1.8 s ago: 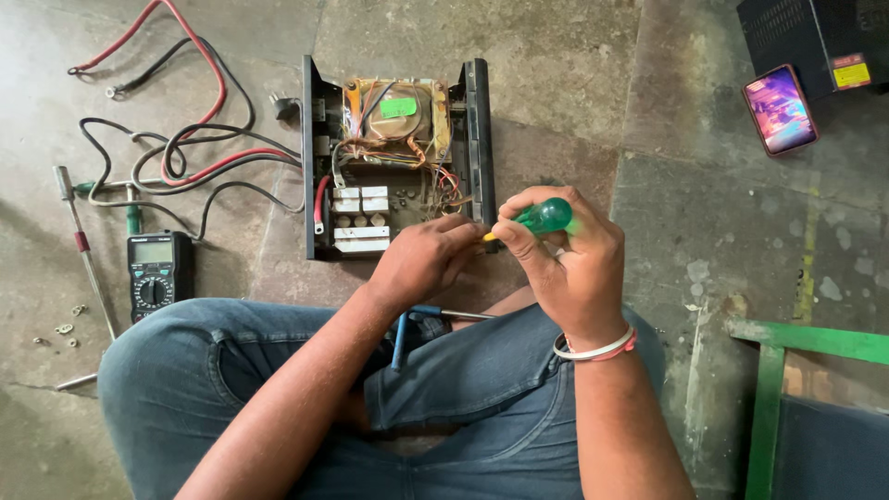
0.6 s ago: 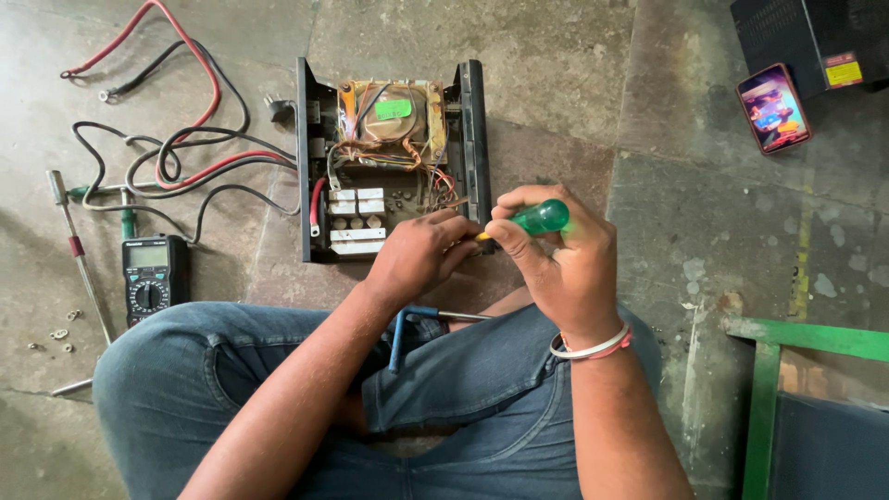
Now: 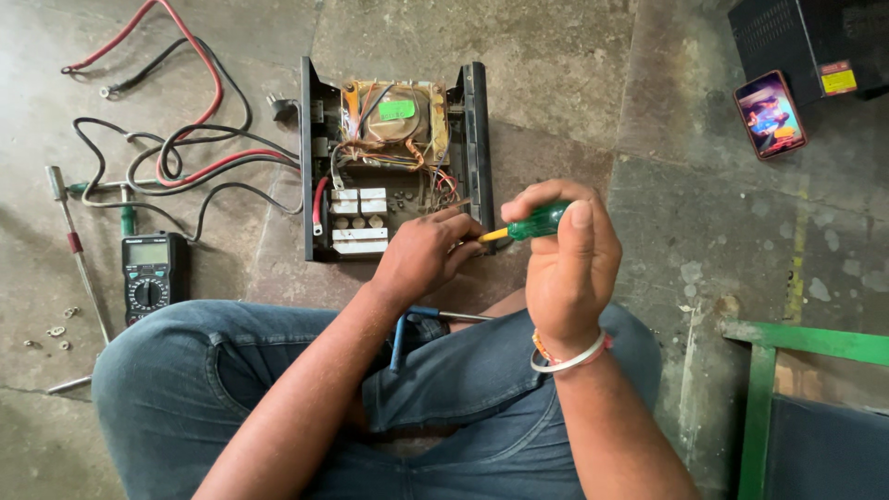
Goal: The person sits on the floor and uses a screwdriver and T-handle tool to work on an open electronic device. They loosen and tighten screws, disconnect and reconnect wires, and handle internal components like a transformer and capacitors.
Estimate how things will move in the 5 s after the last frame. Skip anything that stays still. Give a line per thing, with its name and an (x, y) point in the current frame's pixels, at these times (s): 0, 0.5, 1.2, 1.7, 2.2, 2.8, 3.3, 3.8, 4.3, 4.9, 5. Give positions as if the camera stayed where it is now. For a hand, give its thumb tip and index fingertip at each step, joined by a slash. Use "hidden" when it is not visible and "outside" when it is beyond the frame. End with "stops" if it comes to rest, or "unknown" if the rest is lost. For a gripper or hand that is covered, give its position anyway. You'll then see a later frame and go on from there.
green-handled screwdriver with yellow shaft: (508, 232) (498, 232) (495, 237) (498, 238) (496, 237) (484, 235) (493, 235) (493, 234) (499, 233) stops
right hand: (587, 207)/(539, 194) (601, 192)/(538, 202) (579, 208)/(535, 234) (579, 204)/(536, 224) (580, 201)/(538, 225) (548, 215)/(523, 209) (601, 210)/(541, 210) (584, 204)/(542, 220) (592, 193)/(543, 220) (598, 193)/(558, 196) (593, 190)/(555, 204)

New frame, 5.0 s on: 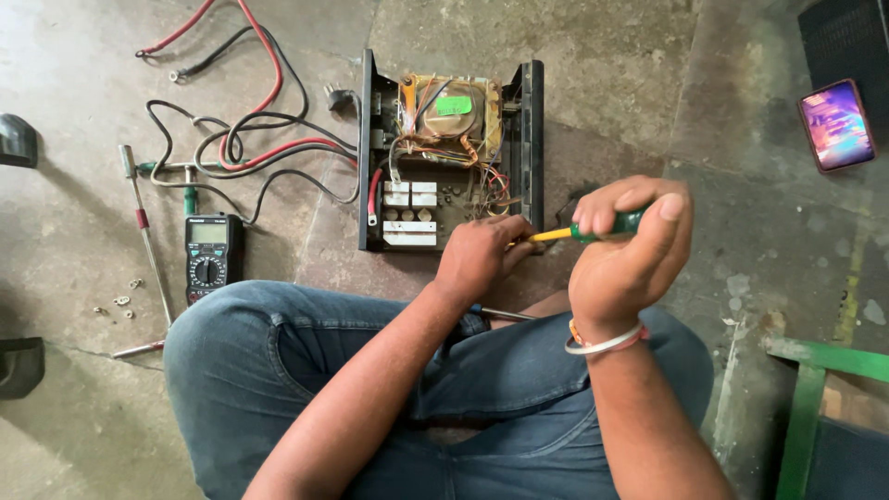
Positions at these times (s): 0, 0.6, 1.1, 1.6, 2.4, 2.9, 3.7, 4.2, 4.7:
right hand: (670, 198)/(624, 211) (690, 195)/(620, 223) (648, 224)/(615, 203) (692, 206)/(607, 203) (663, 193)/(626, 171) (678, 205)/(605, 193) (671, 191)/(605, 194) (665, 202)/(615, 189) (639, 216)/(613, 192)

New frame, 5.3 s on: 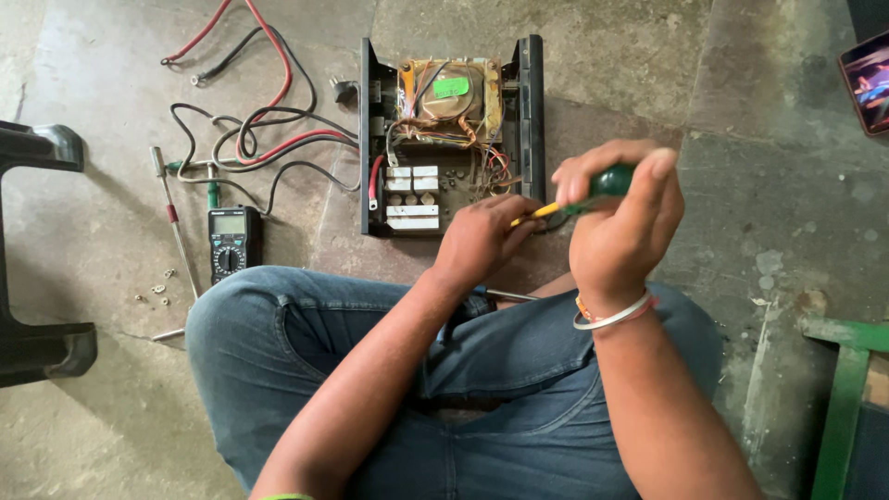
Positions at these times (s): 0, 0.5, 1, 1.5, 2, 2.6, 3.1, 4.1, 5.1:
right hand: (671, 164)/(599, 176) (640, 171)/(599, 156) (649, 174)/(594, 162) (647, 180)/(604, 169) (634, 189)/(602, 164) (662, 175)/(595, 166) (683, 156)/(600, 181) (641, 173)/(588, 161) (632, 180)/(594, 155)

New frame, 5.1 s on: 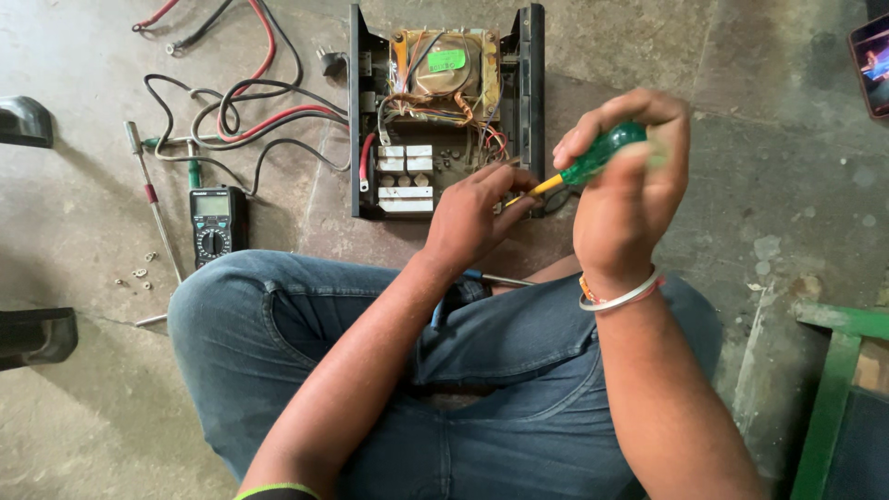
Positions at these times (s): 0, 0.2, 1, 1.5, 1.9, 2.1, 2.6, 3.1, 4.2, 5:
green-handled screwdriver with yellow shaft: (558, 179) (560, 178) (571, 180) (609, 183) (632, 185) (643, 183) (681, 176) (679, 172) (676, 126) (701, 165)
left hand: (534, 201)/(530, 183) (530, 203)/(536, 183) (532, 206)/(535, 189) (482, 213)/(492, 183) (484, 196)/(488, 182) (485, 205)/(495, 175) (476, 200)/(488, 180) (474, 203)/(487, 183) (277, 126)/(319, 122) (372, 159)/(351, 135)
right hand: (649, 154)/(603, 125) (684, 138)/(612, 128) (688, 166)/(621, 126) (775, 174)/(684, 144) (838, 166)/(738, 132) (853, 154)/(758, 123) (854, 140)/(779, 113) (824, 130)/(771, 108) (620, 132)/(623, 113) (620, 158)/(638, 136)

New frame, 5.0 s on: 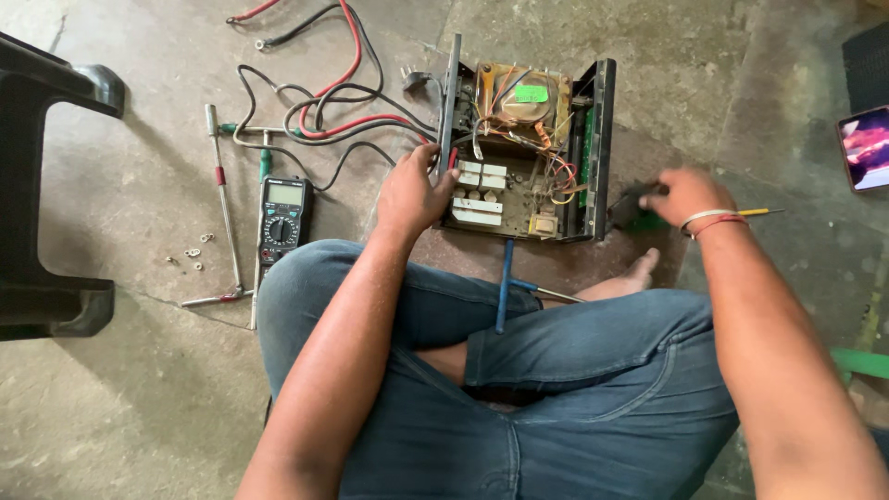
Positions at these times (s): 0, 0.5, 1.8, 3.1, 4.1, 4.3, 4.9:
blue T-handle socket wrench: (517, 283) (517, 283) (517, 283) (527, 273) outside (728, 16) (673, 47)
left hand: (453, 171)/(433, 148) (464, 181)/(437, 140) (462, 177)/(447, 151) (489, 215)/(487, 187) (490, 208)/(489, 199) (492, 212)/(489, 201) (497, 239)/(483, 200)
right hand: (644, 204)/(659, 188) (562, 214)/(563, 208) (506, 215)/(499, 205) (530, 279)/(516, 260) outside/(796, 2) outside/(801, 25) (744, 15)/(747, 43)

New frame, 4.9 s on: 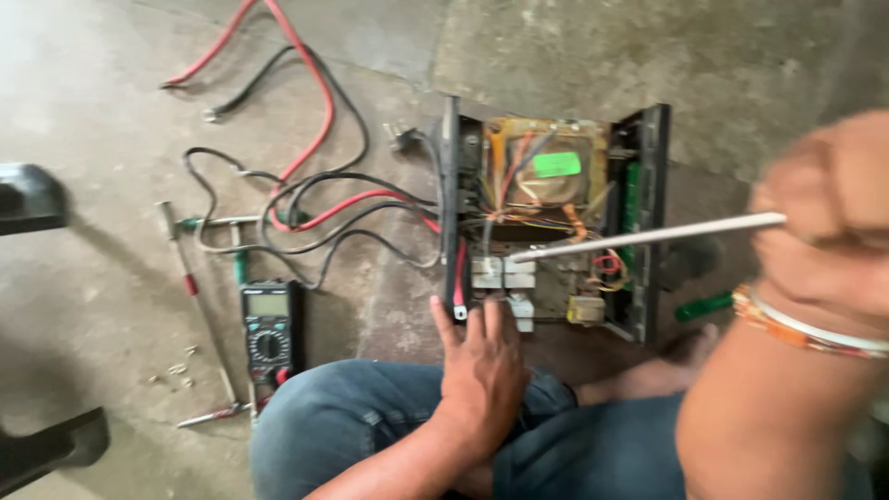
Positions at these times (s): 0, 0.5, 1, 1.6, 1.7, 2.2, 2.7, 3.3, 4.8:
blue T-handle socket wrench: (792, 218) (685, 261) (531, 278) (529, 247) (535, 233) (561, 327) (559, 305) (560, 334) (547, 302)
left hand: (517, 361)/(496, 309) (520, 376)/(497, 321) (516, 374)/(504, 321) (526, 374)/(499, 313) (526, 370)/(503, 316) (518, 352)/(516, 319) (518, 344)/(523, 323) (518, 342)/(524, 321) (517, 335)/(523, 318)
right hand: outside (857, 295)/(801, 323) (610, 265)/(523, 318) (585, 217)/(519, 264) (599, 203)/(526, 243) (574, 308)/(524, 336) (577, 224)/(512, 174) (530, 336)/(472, 192) (530, 374)/(533, 263)

